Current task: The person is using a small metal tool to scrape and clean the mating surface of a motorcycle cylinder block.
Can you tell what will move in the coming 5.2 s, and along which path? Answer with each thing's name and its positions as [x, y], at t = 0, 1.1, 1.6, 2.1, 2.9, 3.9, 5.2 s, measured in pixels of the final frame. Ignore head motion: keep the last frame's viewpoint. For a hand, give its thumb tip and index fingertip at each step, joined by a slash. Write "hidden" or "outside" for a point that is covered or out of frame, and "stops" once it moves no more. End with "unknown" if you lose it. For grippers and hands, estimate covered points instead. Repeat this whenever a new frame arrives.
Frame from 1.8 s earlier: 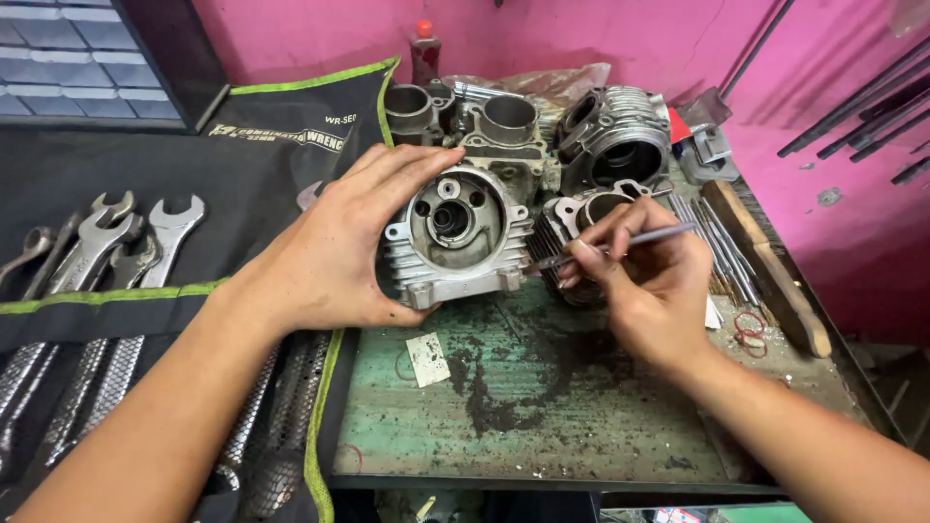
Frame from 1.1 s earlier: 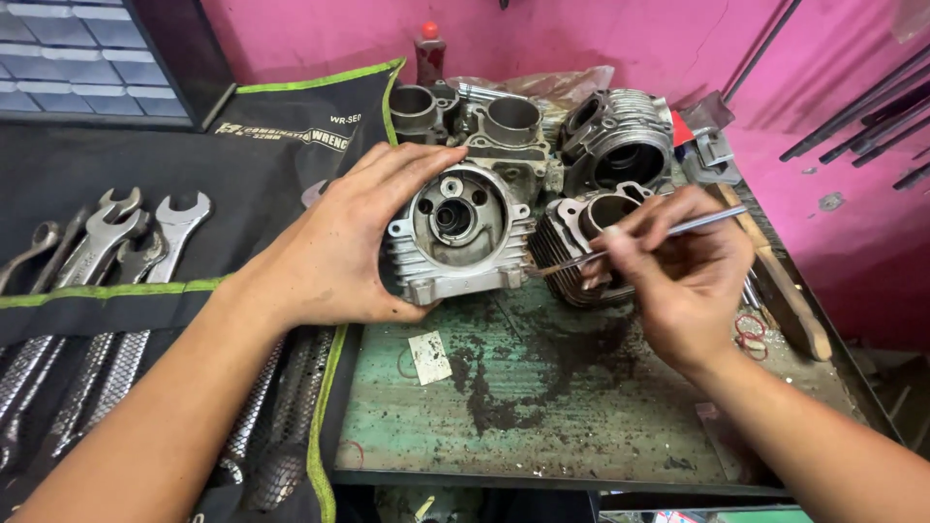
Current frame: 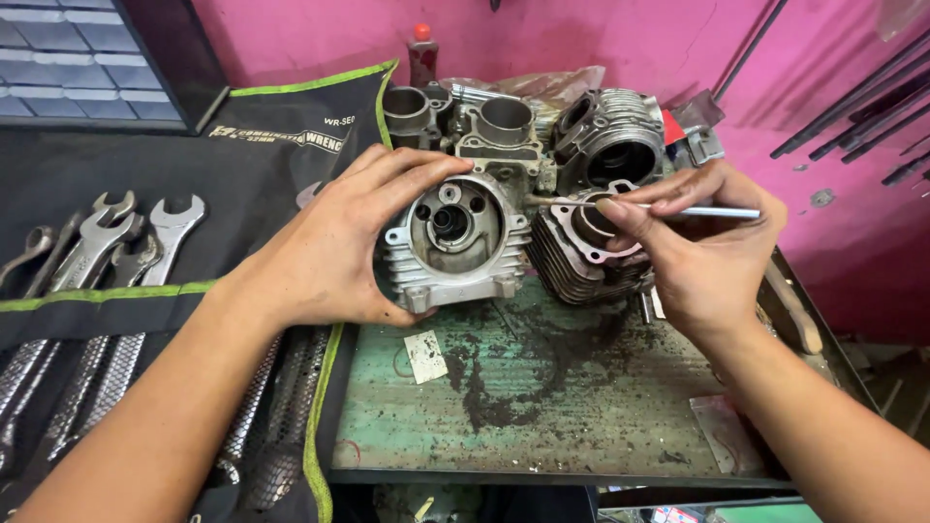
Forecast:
silver finned cylinder head: [455, 240] [446, 272] [438, 273] stops
thin gray-handled brush tool: [647, 208] [598, 229] [608, 235] [594, 286] [598, 258] [579, 282] [594, 266]
left hand: [422, 338]/[466, 163] [419, 380]/[459, 208] [391, 329]/[446, 205] [391, 333]/[445, 205] stops
right hand: [609, 206]/[652, 211] [571, 240]/[620, 229] [579, 244]/[624, 243] [561, 288]/[603, 311] [548, 266]/[592, 273] [555, 287]/[593, 299] [555, 273]/[618, 290]

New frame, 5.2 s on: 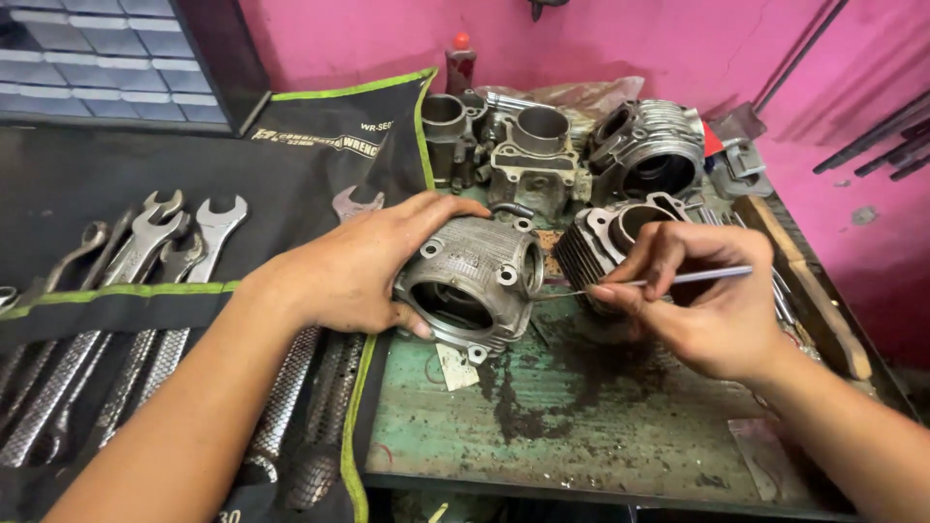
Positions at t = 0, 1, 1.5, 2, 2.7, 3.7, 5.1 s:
thin gray-handled brush tool: [639, 283] [638, 289] [624, 282] [607, 229] [610, 240] [624, 291] [613, 304]
right hand: [598, 289]/[664, 309] [609, 298]/[646, 327] [584, 297]/[643, 323] [568, 243]/[630, 274] [587, 239]/[628, 282] [590, 311]/[637, 311] [581, 333]/[630, 327]

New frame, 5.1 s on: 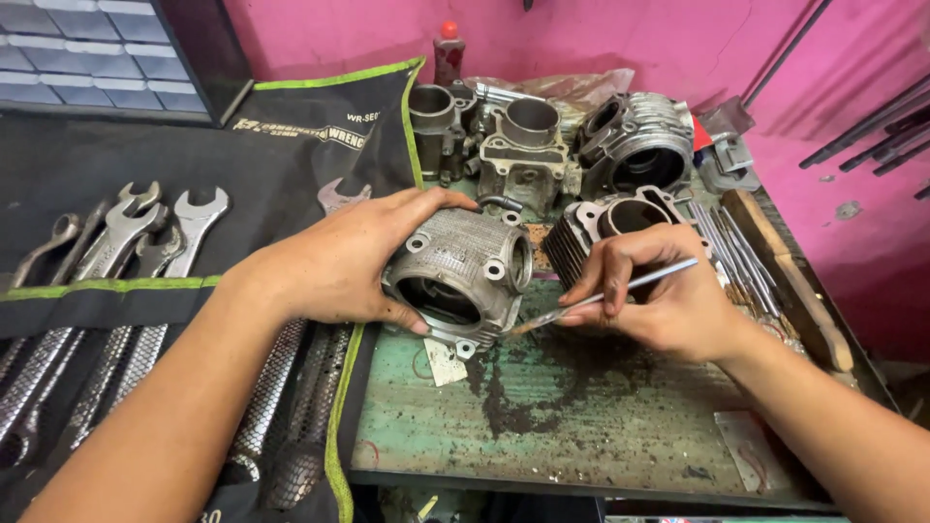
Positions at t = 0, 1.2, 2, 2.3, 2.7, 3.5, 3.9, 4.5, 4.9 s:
thin gray-handled brush tool: [600, 296] [609, 280] [611, 291] [613, 279] [612, 277] [615, 286] [618, 272] [617, 267] [611, 280]
right hand: [568, 326]/[617, 319] [566, 299]/[616, 310] [573, 313]/[624, 324] [566, 296]/[617, 311] [563, 292]/[611, 306] [569, 309]/[607, 319] [573, 286]/[617, 306] [575, 278]/[615, 293] [565, 298]/[603, 304]

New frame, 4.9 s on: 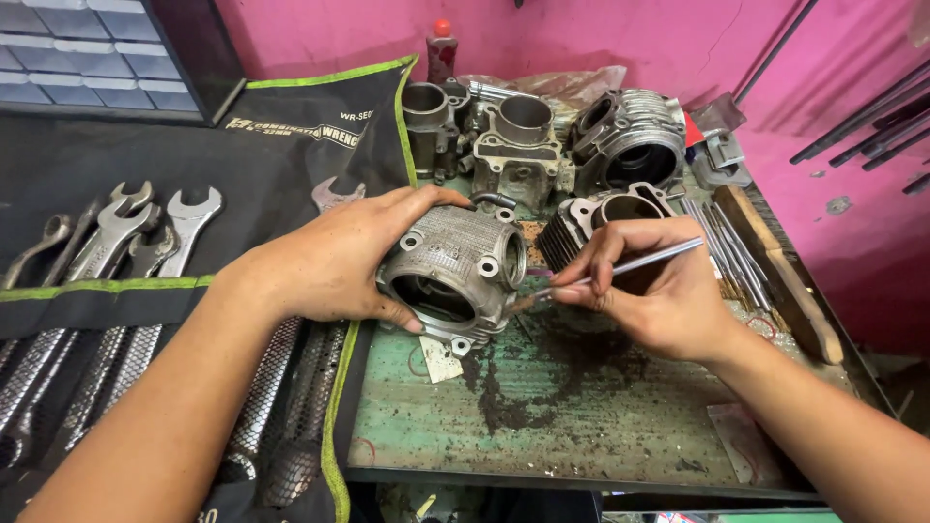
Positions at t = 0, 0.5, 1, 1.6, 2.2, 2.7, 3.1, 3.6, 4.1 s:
right hand: [559, 293]/[597, 298] [566, 285]/[601, 302] [559, 277]/[598, 292] [559, 277]/[598, 289] [564, 275]/[600, 290] [555, 276]/[596, 282] [558, 277]/[599, 271] [554, 305]/[591, 302] [561, 287]/[592, 297]

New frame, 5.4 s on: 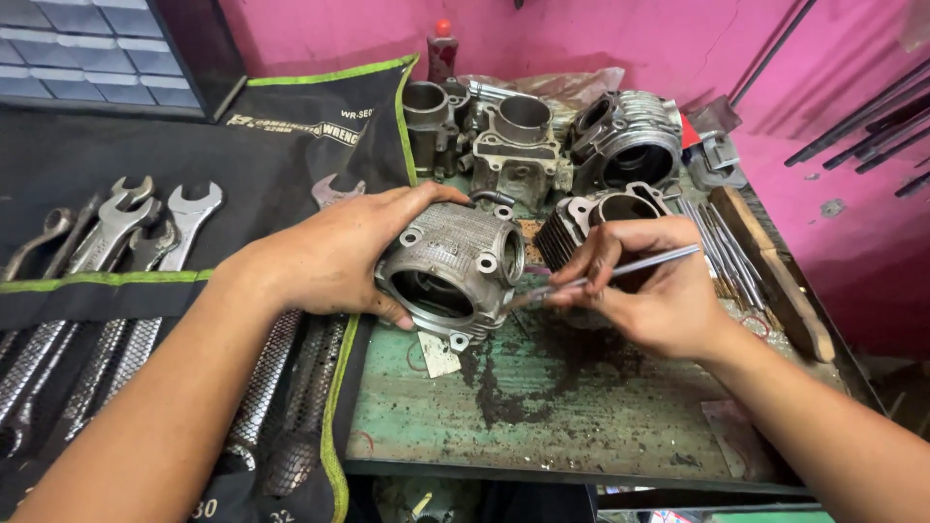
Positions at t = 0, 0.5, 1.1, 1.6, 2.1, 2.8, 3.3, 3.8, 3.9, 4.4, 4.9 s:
thin gray-handled brush tool: [604, 275] [605, 274] [606, 273] [612, 270] [617, 279] [616, 255] [619, 264] [605, 294] [604, 299] [589, 303] [598, 275]
right hand: [558, 289]/[591, 299] [562, 285]/[601, 299] [564, 298]/[603, 292] [563, 280]/[607, 297] [557, 281]/[600, 300] [569, 257]/[606, 277] [605, 266]/[608, 284] [601, 277]/[594, 309] [585, 290]/[595, 311] [565, 295]/[574, 314] [596, 261]/[585, 292]

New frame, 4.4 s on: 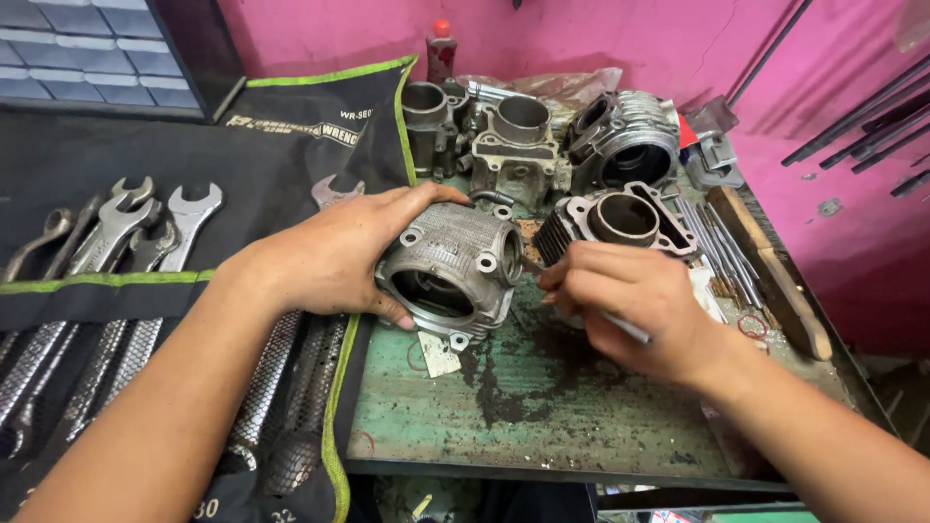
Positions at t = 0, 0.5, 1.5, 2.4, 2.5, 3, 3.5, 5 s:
thin gray-handled brush tool: [587, 302] [596, 274] [614, 268] [612, 276] [615, 267] [609, 266] [616, 257] [609, 257]
left hand: [406, 338]/[464, 203] [404, 337]/[465, 204] [412, 336]/[480, 199] [414, 338]/[484, 204] [416, 340]/[485, 207] [414, 340]/[485, 208] [415, 339]/[485, 207] [417, 334]/[488, 199]
right hand: [564, 295]/[572, 313] [594, 261]/[583, 292] [627, 277]/[605, 299] [618, 283]/[601, 305] [628, 274]/[604, 298] [598, 279]/[598, 309] [620, 272]/[604, 296] [594, 263]/[598, 289]

